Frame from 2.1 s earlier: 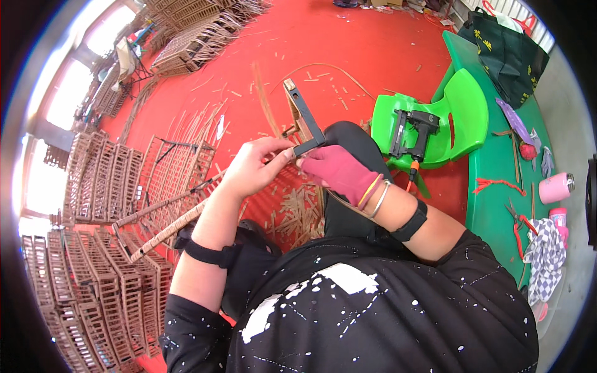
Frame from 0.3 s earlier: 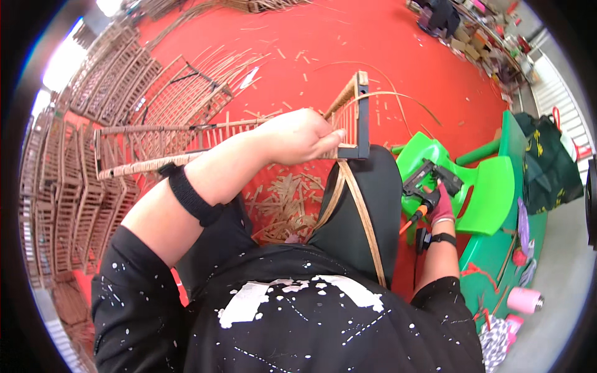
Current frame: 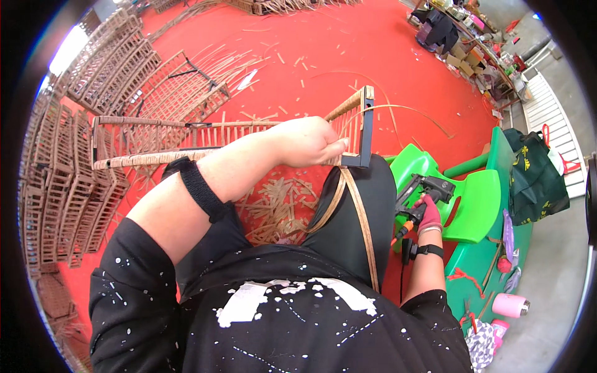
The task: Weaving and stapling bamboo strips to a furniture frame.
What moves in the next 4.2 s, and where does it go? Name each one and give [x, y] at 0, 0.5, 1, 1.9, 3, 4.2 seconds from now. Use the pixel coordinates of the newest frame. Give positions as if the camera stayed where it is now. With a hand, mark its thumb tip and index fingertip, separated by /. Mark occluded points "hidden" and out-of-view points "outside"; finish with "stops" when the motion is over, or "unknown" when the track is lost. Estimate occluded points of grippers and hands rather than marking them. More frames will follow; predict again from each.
woven furniture frame: [229, 138] [224, 141] [221, 143] [222, 142] [240, 135] [274, 156]
black pneumatic staple gun: [423, 195] [489, 188] [424, 182] [409, 177] [418, 201] [422, 179]
short bamboo strip: [401, 107] [413, 104] [413, 90] [411, 92] [396, 80] [338, 231]
long bamboo strip: [364, 222] [371, 225] [377, 223] [377, 221] [351, 234] [361, 241]
left hand: [352, 145]/[320, 153] [353, 143]/[328, 150] [358, 143]/[339, 154] [360, 142]/[339, 155] [336, 143]/[306, 151] [336, 107]/[328, 137]
right hand: [427, 195]/[423, 196] [482, 203]/[478, 182] [411, 227]/[413, 214] [399, 218]/[408, 222] [425, 194]/[422, 200] [458, 335]/[476, 322]

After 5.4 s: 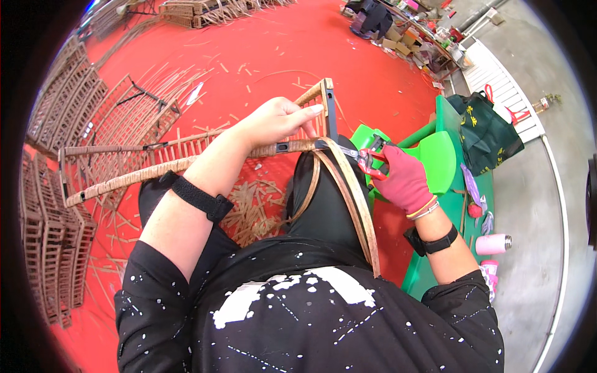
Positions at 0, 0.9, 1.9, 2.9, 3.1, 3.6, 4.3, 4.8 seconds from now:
woven furniture frame: [196, 157] [197, 151] [201, 151] [207, 146] [220, 147] [206, 153] [196, 148] [197, 150]
red-handled scissors: [364, 159] [357, 147] hidden hidden hidden [456, 234] stops
short bamboo strip: [359, 196] [325, 218] [330, 223] [489, 162] [482, 225] [466, 217] stops
long bamboo strip: [347, 200] [350, 201] [350, 204] [342, 213] [339, 218] [347, 210] [312, 86] [286, 88]
left hand: [320, 111]/[308, 135] [323, 124]/[308, 138] [314, 119]/[299, 132] [303, 122]/[282, 132] [305, 123]/[282, 132] [298, 120]/[280, 133] [306, 121]/[288, 136] [309, 124]/[291, 136]
right hand: [377, 173]/[385, 156] [375, 149]/[381, 141] [444, 179]/[452, 169] [468, 159]/[461, 159] [473, 202]/[466, 200] [353, 178]/[347, 161] [348, 103]/[344, 120] [350, 89]/[349, 115]

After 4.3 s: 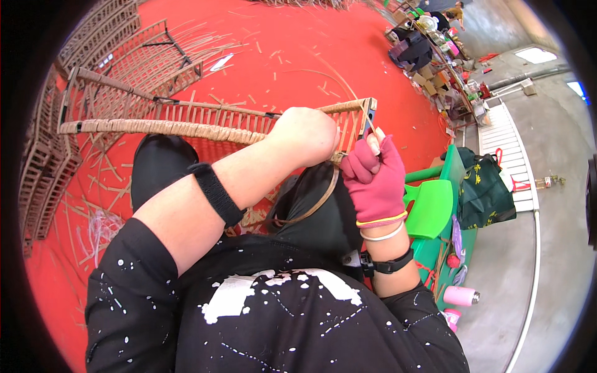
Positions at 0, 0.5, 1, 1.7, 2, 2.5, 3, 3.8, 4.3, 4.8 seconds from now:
woven furniture frame: [215, 121] [215, 123] [218, 119] [232, 120] [233, 122] [224, 120] [223, 123] stops
long bamboo strip: [359, 104] [336, 97] [386, 78] [347, 74] [340, 77] hidden hidden hidden [332, 177] [322, 196]
left hand: [336, 134]/[312, 142] [337, 138]/[315, 142] [335, 133]/[311, 141] [332, 163]/[330, 139] [326, 161]/[330, 143] [329, 157]/[326, 141] [330, 158]/[324, 150] [326, 161]/[323, 148] [328, 161]/[324, 142] [296, 173]/[305, 156]
right hand: [386, 133]/[378, 149] [396, 122]/[388, 148] [371, 85]/[363, 96] [341, 96]/[349, 93] [333, 95]/[342, 95] [352, 146]/[364, 132] [312, 193]/[311, 183] [309, 193]/[314, 183] [336, 183]/[330, 186] [323, 199]/[317, 210]

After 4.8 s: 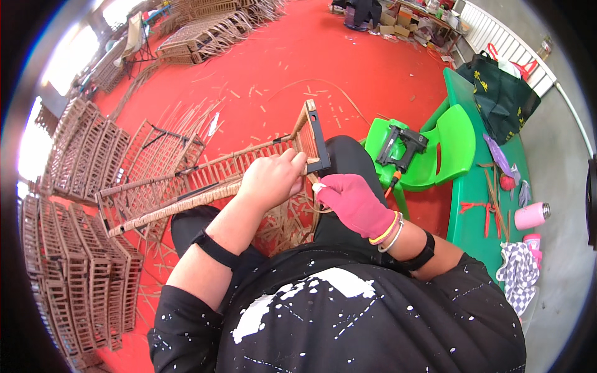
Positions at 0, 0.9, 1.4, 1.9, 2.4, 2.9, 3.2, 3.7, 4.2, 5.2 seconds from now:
woven furniture frame: [216, 179] [214, 175] [218, 169] [220, 172] [221, 174] [219, 177] [217, 177] [216, 177] [215, 178] [222, 167]
long bamboo strip: [316, 189] [298, 139] [287, 138] [278, 115] [294, 134] [293, 123] [291, 122] [311, 159] [350, 195] [304, 114]
left hand: [296, 181]/[294, 165] [313, 171]/[310, 149] [308, 169]/[306, 155] [310, 163]/[305, 152] [309, 160]/[306, 149] [312, 162]/[307, 155] [303, 147]/[305, 148] [305, 146]/[303, 144] [306, 152]/[305, 144] [311, 161]/[314, 144]
right hand: [316, 192]/[320, 203] [312, 101]/[299, 109] [294, 101]/[280, 110] [332, 164]/[318, 177] [321, 185]/[316, 170] [307, 176]/[309, 177] [307, 173]/[310, 172] [316, 170]/[322, 179] [332, 164]/[341, 178] [311, 95]/[304, 107]

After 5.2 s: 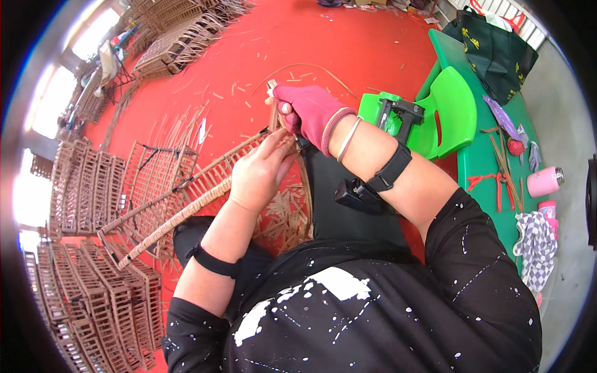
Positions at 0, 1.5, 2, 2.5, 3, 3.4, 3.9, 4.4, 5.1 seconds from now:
woven furniture frame: [201, 186] [224, 150] [213, 158] [208, 159] [205, 159] [205, 156] [208, 156] [211, 146] [202, 150]
black pneumatic staple gun: [401, 117] [401, 117] [401, 117] [401, 117] [401, 117] [401, 117] [401, 117] [395, 122] [383, 121]
long bamboo strip: [274, 110] [294, 111] [286, 113] [301, 115] [325, 96] [330, 76] [326, 85] [328, 85] [331, 71]
left hand: [293, 159]/[293, 141] [288, 99]/[276, 74] [284, 75]/[280, 72] [280, 93]/[280, 92] [289, 108]/[286, 96] [291, 105]/[283, 96] [287, 102]/[278, 98] [285, 102]/[276, 92] [288, 90]/[279, 85]
right hand: [277, 87]/[272, 103] [280, 120]/[290, 118] [281, 114]/[283, 120] [312, 94]/[311, 106] [331, 81]/[327, 94] [350, 62]/[345, 74] [423, 97]/[421, 99] [404, 123]/[400, 128] [390, 139]/[394, 142]

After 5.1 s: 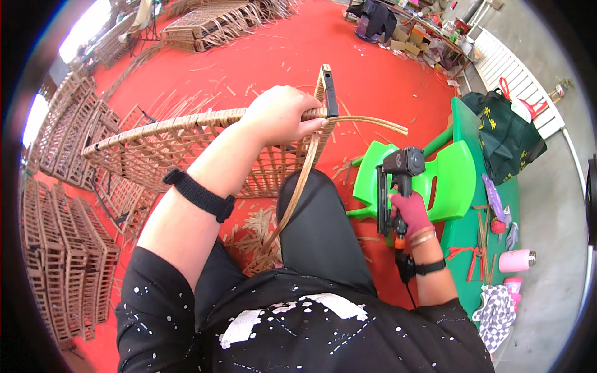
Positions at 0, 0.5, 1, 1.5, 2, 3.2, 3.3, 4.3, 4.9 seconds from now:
woven furniture frame: [215, 149] [207, 153] [207, 153] [207, 152] hidden [217, 151] [222, 150] [227, 155] [192, 166]
black pneumatic staple gun: [397, 182] [359, 202] [346, 185] [350, 183] [348, 183] [406, 179] [407, 181] [398, 176] [398, 176]
long bamboo strip: [368, 119] [374, 123] [373, 118] [375, 115] hidden [369, 117] [373, 119] [345, 96] [371, 132]
right hand: [391, 194]/[393, 197] [363, 213]/[365, 192] [363, 194]/[361, 180] [349, 202]/[364, 172] [353, 197]/[359, 178] [391, 191]/[395, 189] [394, 189]/[397, 189] [428, 178]/[429, 175] [467, 260]/[485, 260]

